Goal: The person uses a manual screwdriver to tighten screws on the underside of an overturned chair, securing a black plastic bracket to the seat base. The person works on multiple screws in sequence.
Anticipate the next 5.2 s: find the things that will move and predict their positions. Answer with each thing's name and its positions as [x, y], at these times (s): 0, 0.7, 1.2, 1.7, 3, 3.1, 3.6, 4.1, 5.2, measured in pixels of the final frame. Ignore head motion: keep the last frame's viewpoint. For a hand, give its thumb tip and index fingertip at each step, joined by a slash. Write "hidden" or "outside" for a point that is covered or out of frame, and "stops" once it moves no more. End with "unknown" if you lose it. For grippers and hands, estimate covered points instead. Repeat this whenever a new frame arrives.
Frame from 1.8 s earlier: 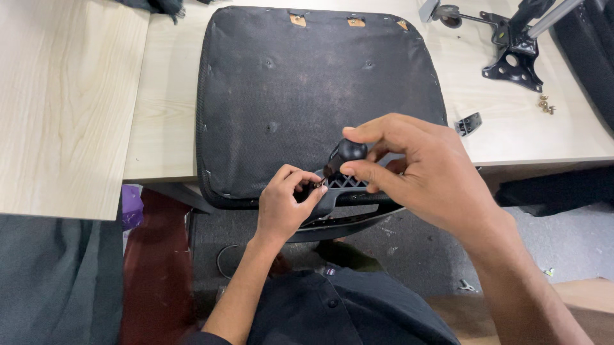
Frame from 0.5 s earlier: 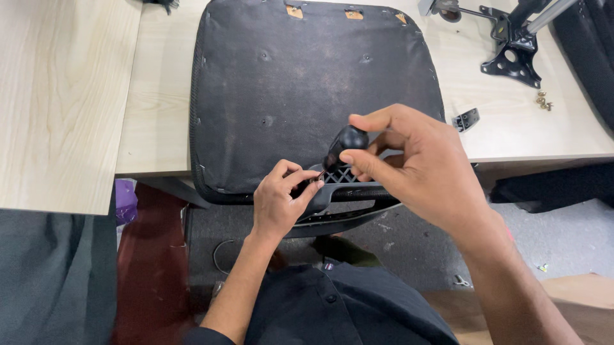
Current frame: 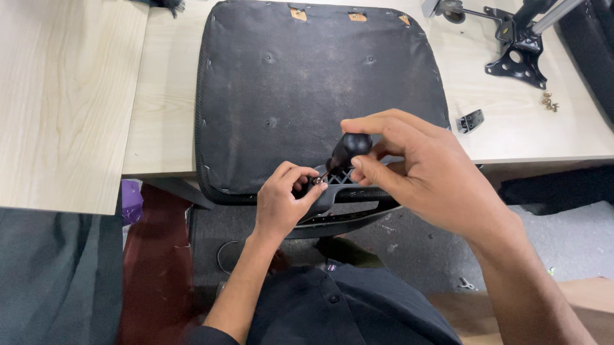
black-handled screwdriver: [343, 155] [349, 152] [346, 159] [350, 152] [349, 155] [352, 150] [358, 147] [357, 151] [353, 150]
left hand: [324, 186]/[316, 176] [329, 184]/[319, 169] [347, 173]/[344, 149] [351, 167]/[348, 137] [356, 172]/[350, 136] [361, 177]/[350, 137] [355, 170]/[357, 137] [353, 172]/[355, 137] [348, 183]/[338, 148]
right hand: [357, 166]/[348, 133] [356, 161]/[363, 126] [356, 175]/[359, 129] [357, 168]/[359, 125] [364, 163]/[353, 132] [362, 161]/[362, 126] [363, 158]/[366, 122] [370, 162]/[358, 130] [361, 162]/[361, 119]

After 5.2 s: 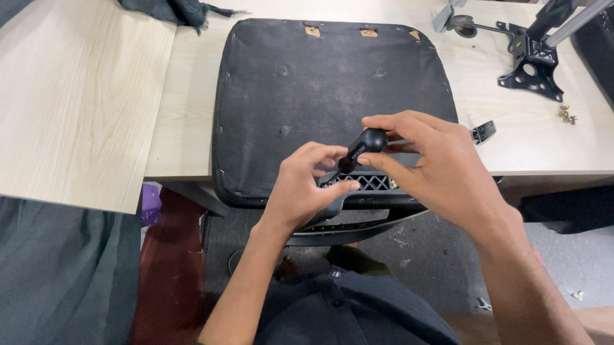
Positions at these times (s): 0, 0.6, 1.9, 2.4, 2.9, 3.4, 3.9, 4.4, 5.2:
black-handled screwdriver: [358, 152] [353, 158] [349, 158] [333, 161] [346, 154] stops
left hand: [355, 186]/[346, 153] [329, 188]/[326, 181] [333, 187]/[322, 183] [333, 188]/[324, 184] [333, 190]/[324, 187] [330, 188]/[323, 185] stops
right hand: [366, 164]/[366, 123] [368, 167]/[364, 125] [358, 166]/[358, 124] [333, 173]/[332, 129] [345, 163]/[345, 125] [352, 163]/[348, 126] [349, 166]/[343, 130] [349, 166]/[345, 130] [352, 158]/[351, 121]

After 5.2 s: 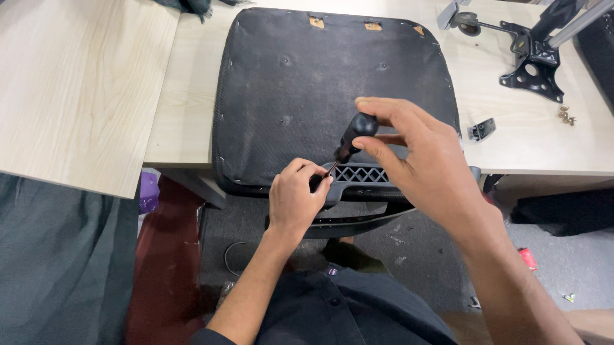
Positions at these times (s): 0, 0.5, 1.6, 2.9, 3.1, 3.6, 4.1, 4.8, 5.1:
black-handled screwdriver: [352, 139] [355, 144] [361, 146] [365, 148] [368, 149] [365, 147] [376, 134] [355, 139] [348, 137]
left hand: [329, 178]/[323, 174] [329, 180]/[325, 177] [351, 170]/[347, 158] [368, 170]/[359, 142] [364, 169]/[363, 138] [355, 179]/[350, 151] [331, 187]/[322, 172] [329, 178]/[325, 171] [329, 177]/[324, 170]
right hand: [357, 144]/[358, 107] [346, 141]/[370, 119] [381, 152]/[372, 120] [374, 148]/[389, 121] [378, 161]/[370, 117] [366, 157]/[376, 122] [388, 140]/[402, 99] [360, 149]/[370, 107] [360, 146]/[359, 105]

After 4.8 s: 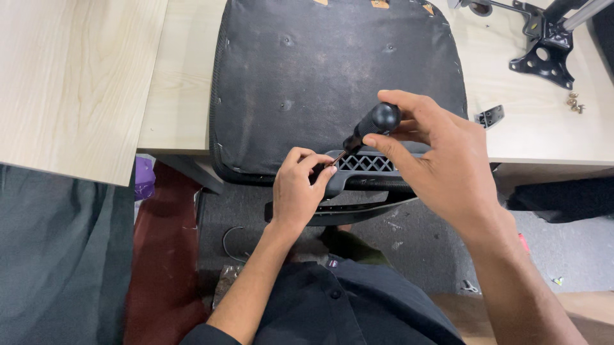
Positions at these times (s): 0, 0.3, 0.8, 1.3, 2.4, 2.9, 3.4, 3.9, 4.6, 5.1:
left hand: [335, 169]/[330, 161] [334, 168]/[330, 160] [366, 164]/[352, 137] [360, 159]/[352, 135] [363, 150]/[363, 119] [364, 146]/[364, 109] [358, 152]/[363, 119] [362, 152]/[367, 124] [372, 160]/[374, 123] [374, 167]/[374, 123]
right hand: [372, 140]/[384, 95] [373, 136]/[374, 92] [369, 126]/[397, 105] [379, 138]/[386, 102] [366, 137]/[370, 100] [376, 128]/[371, 98] [374, 133]/[361, 102] [378, 130]/[365, 98] [376, 133]/[388, 110] [369, 136]/[380, 106]

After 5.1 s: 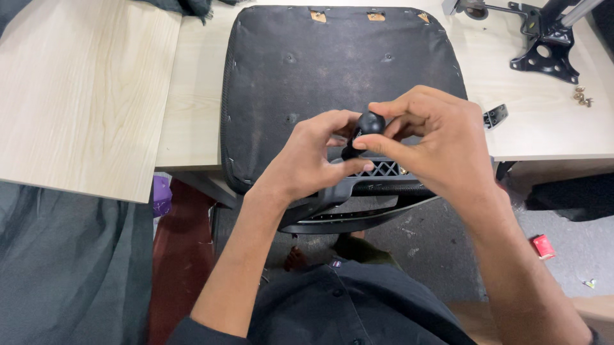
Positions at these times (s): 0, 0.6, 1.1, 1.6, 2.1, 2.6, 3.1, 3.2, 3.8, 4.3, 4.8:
black-handled screwdriver: [362, 134] [353, 127] [351, 128] [349, 127] [345, 131] [346, 123] [352, 130] [349, 132] [354, 128] stops
left hand: [370, 168]/[367, 125] [358, 155]/[356, 134] [355, 155]/[351, 133] [358, 153]/[354, 131] [361, 150]/[354, 123] [354, 149]/[352, 117] [364, 160]/[360, 129] [361, 156]/[360, 126] [364, 152]/[357, 114] [358, 152]/[360, 122] [364, 154]/[362, 123]
right hand: [361, 138]/[369, 108] [363, 129]/[348, 98] [365, 131]/[350, 98] [362, 131]/[350, 99] [354, 135]/[339, 101] [365, 133]/[356, 91] [353, 134]/[356, 106] [361, 139]/[353, 108] [363, 135]/[358, 100] [370, 135]/[355, 101] [362, 134]/[362, 101]

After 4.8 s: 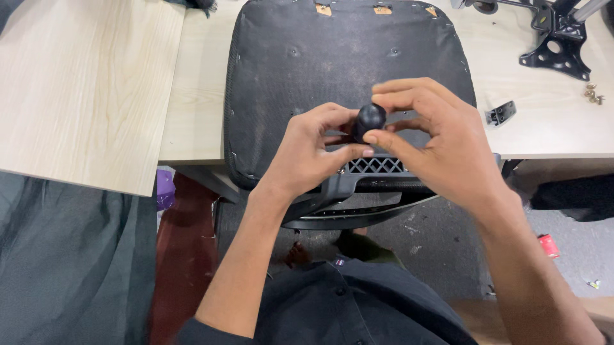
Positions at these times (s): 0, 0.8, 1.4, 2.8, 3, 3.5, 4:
left hand: [373, 153]/[371, 121] [373, 154]/[374, 112] [373, 164]/[370, 120] [348, 159]/[347, 154] [348, 159]/[345, 153] [368, 164]/[359, 124] [364, 151]/[359, 118]
right hand: [372, 133]/[373, 99] [368, 136]/[376, 106] [360, 133]/[378, 106] [381, 126]/[366, 93] [379, 124]/[361, 94] [369, 123]/[394, 99] [368, 128]/[361, 97]

